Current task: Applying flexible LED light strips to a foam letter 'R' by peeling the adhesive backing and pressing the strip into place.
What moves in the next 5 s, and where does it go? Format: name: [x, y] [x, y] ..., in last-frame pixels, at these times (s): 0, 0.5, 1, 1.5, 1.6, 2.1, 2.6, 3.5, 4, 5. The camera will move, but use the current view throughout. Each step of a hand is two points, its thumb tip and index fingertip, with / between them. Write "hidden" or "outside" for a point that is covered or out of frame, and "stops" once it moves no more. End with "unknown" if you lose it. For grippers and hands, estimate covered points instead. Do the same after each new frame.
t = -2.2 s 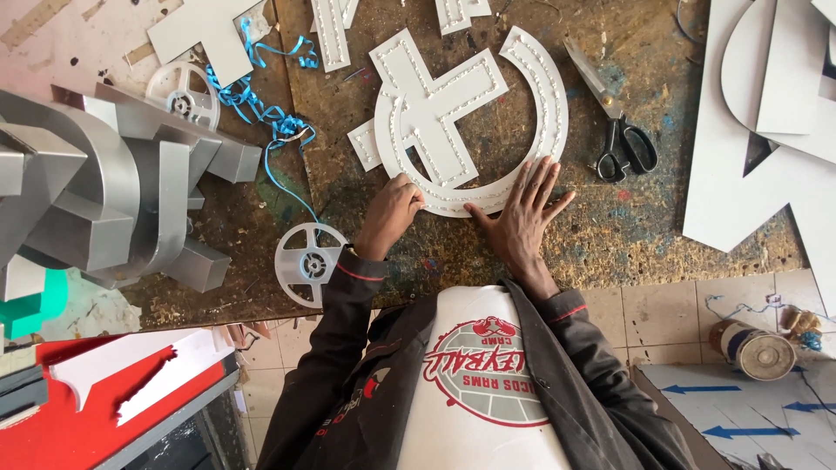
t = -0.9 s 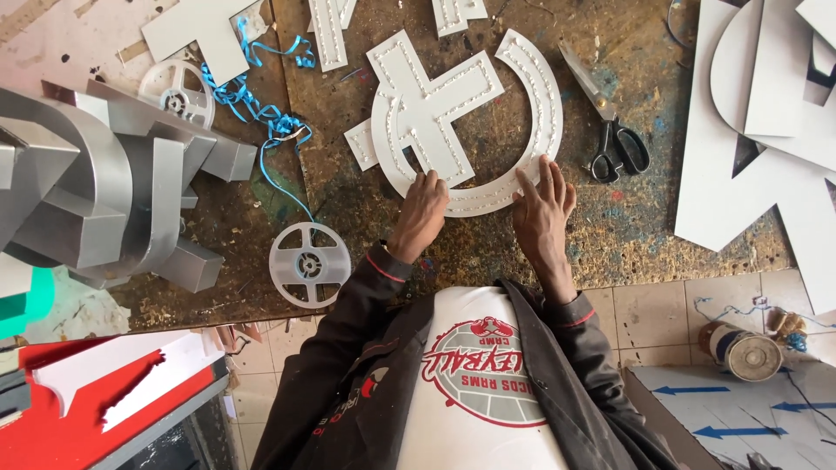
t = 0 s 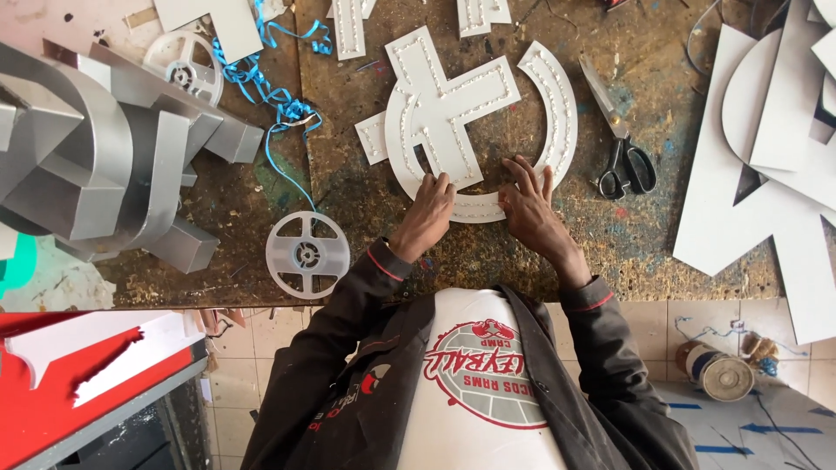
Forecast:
white C-shaped foam letter: [483, 208] [483, 208] [483, 208] [493, 210] [494, 217] [456, 141] [420, 96] stops
flexible white LED strip: [475, 204] [475, 204] [475, 204] [481, 206] [482, 213] [450, 151] [446, 102] [451, 98] [448, 104] [481, 111]
left hand: [444, 204]/[446, 203] [452, 205]/[446, 206] [401, 108]/[417, 96] [412, 110]/[401, 89] [405, 115]/[389, 100] [351, 204]/[328, 206] [492, 238]/[485, 231] [491, 216]/[496, 200] [491, 215]/[495, 179] [426, 104]/[425, 95]
right hand: [498, 208]/[502, 203] [496, 210]/[502, 203] [515, 199]/[524, 187] [530, 227]/[551, 209] [533, 224]/[553, 206] [529, 219]/[544, 204] [516, 222]/[518, 213] [497, 221]/[502, 219] [504, 209]/[501, 215] [566, 202]/[558, 207]

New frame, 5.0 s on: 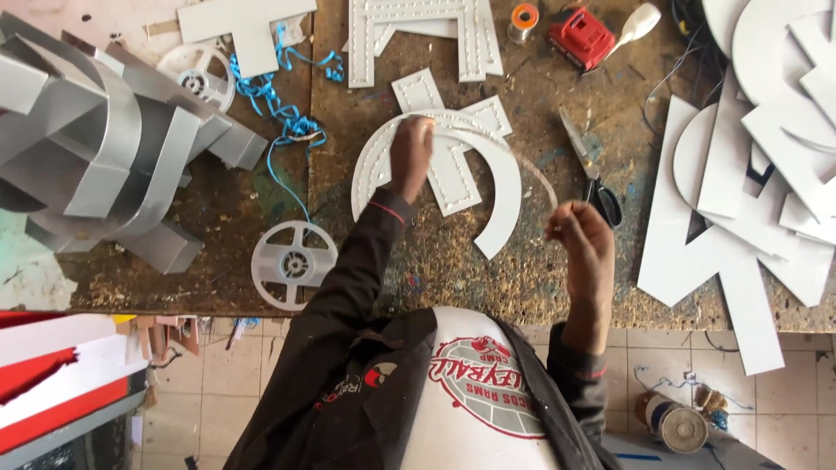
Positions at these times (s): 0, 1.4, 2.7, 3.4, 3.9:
flexible white LED strip: [486, 134] [455, 130] [456, 124] [461, 131] [460, 133]
left hand: [432, 129]/[432, 122] [452, 143]/[443, 117] [442, 145]/[430, 122] [436, 141]/[432, 119] [436, 142]/[437, 118]
right hand: [563, 210]/[554, 216] [467, 132]/[468, 141] [475, 126]/[476, 137] [482, 137]/[483, 145] [478, 140]/[480, 153]

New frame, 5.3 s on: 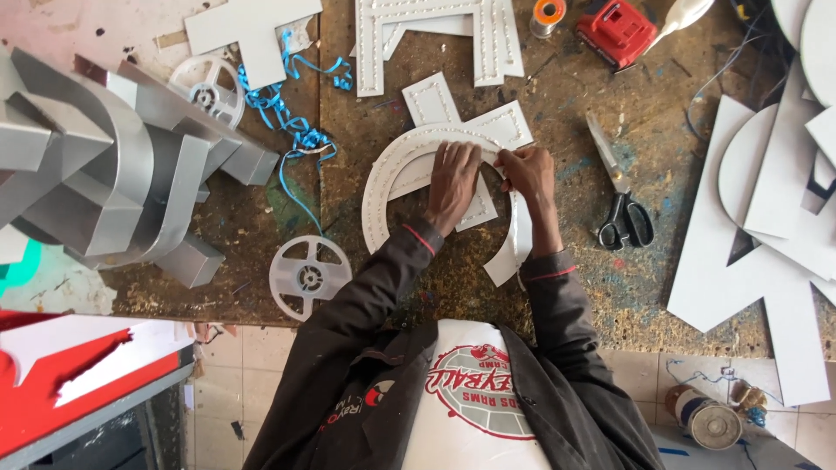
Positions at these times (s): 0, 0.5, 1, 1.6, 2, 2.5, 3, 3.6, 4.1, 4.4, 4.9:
flexible white LED strip: [489, 153] [493, 146] [494, 152] [500, 155] [511, 172] [513, 171] [514, 176] [519, 194] [525, 198] [524, 205] [521, 207]
left hand: [480, 160]/[477, 148] [486, 155]/[489, 156] [484, 155]/[490, 155] [487, 172]/[496, 151] [501, 175]/[497, 153] [503, 177]/[499, 152] [502, 182]/[504, 164] [513, 185]/[512, 167] [509, 184]/[516, 175] [512, 190]/[521, 182] [510, 193]/[523, 188]
right hand: [496, 159]/[498, 173] [500, 157]/[502, 174] [493, 160]/[495, 176] [506, 161]/[506, 180] [522, 180]/[522, 203] [521, 186]/[515, 208] [516, 181]/[510, 206] [524, 218]/[524, 221] [543, 229]/[525, 246] [538, 234]/[517, 244] [525, 247]/[501, 263]

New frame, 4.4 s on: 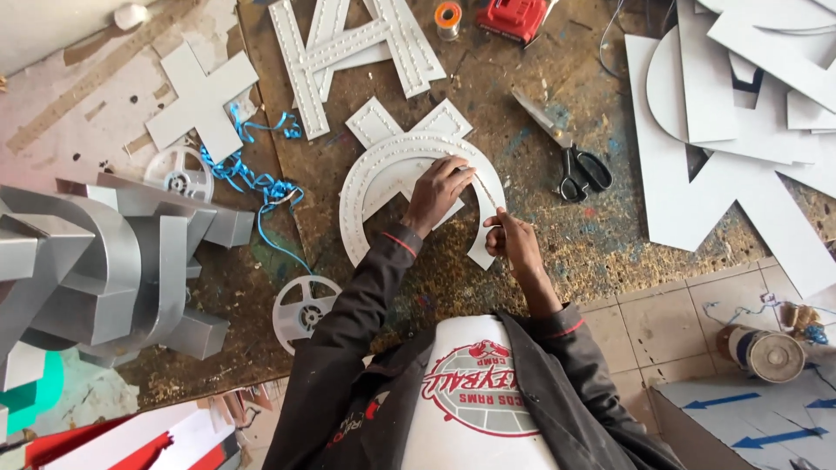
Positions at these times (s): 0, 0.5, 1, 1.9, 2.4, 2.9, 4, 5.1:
left hand: [467, 177]/[474, 168] [468, 181]/[478, 173] [478, 180]/[479, 167] [471, 179]/[478, 174] [473, 181]/[478, 175] [479, 181]/[494, 150] [468, 169]/[468, 167] [467, 183]/[476, 175]
right hand: [501, 208]/[487, 224] [494, 223]/[478, 246] [512, 198]/[493, 218] [502, 227]/[484, 243] [497, 228]/[479, 243] [504, 225]/[484, 234] [500, 202]/[486, 220] [492, 211]/[479, 230]

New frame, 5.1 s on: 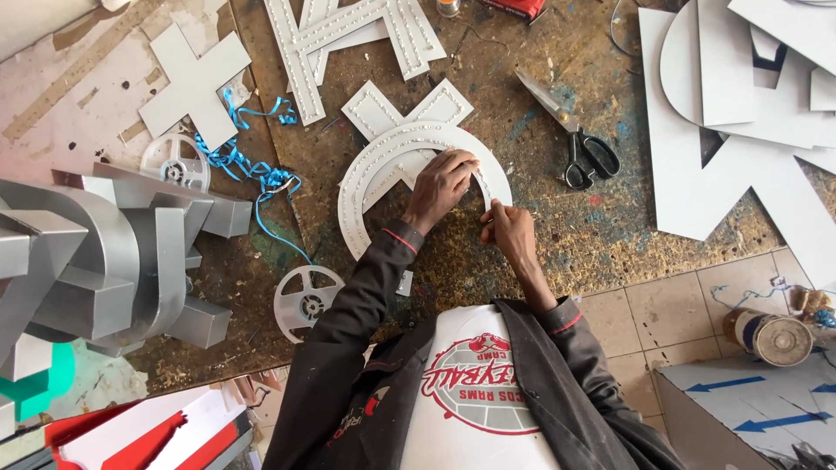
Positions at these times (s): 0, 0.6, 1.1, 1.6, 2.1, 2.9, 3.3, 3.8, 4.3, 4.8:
left hand: [469, 172]/[478, 163] [471, 179]/[480, 162] [477, 186]/[487, 171] [473, 191]/[490, 174] [497, 185]/[490, 173] [502, 195]/[485, 172] [478, 200]/[496, 182] [475, 196]/[494, 177] [493, 212]/[495, 211] [492, 214]/[490, 214]
right hand: [494, 201]/[481, 221] [510, 195]/[492, 215] [497, 201]/[482, 222] [497, 202]/[482, 222] [492, 199]/[481, 220] [490, 214]/[477, 233] [489, 214]/[475, 230] [491, 222]/[474, 232] stops

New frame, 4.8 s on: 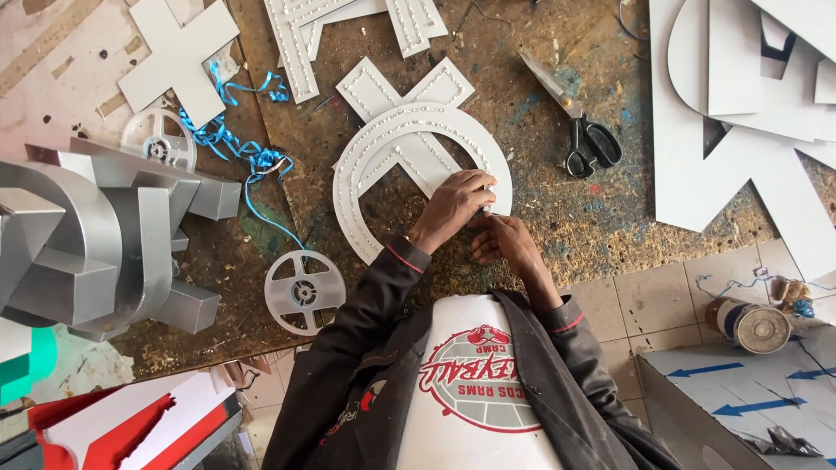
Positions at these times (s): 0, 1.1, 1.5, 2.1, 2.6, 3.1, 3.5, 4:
left hand: [490, 201]/[488, 202] [491, 204]/[488, 207] [492, 206]/[489, 206] [492, 205]/[488, 205] [493, 203]/[488, 204] [485, 200]/[495, 196] [496, 204]/[487, 207] [494, 220]/[499, 208]
right hand: [487, 212]/[471, 225] [497, 212]/[495, 230] [489, 211]/[495, 225] [489, 214]/[495, 229] [497, 214]/[504, 236] [507, 210]/[513, 214] [504, 208]/[516, 218] [492, 200]/[499, 204]

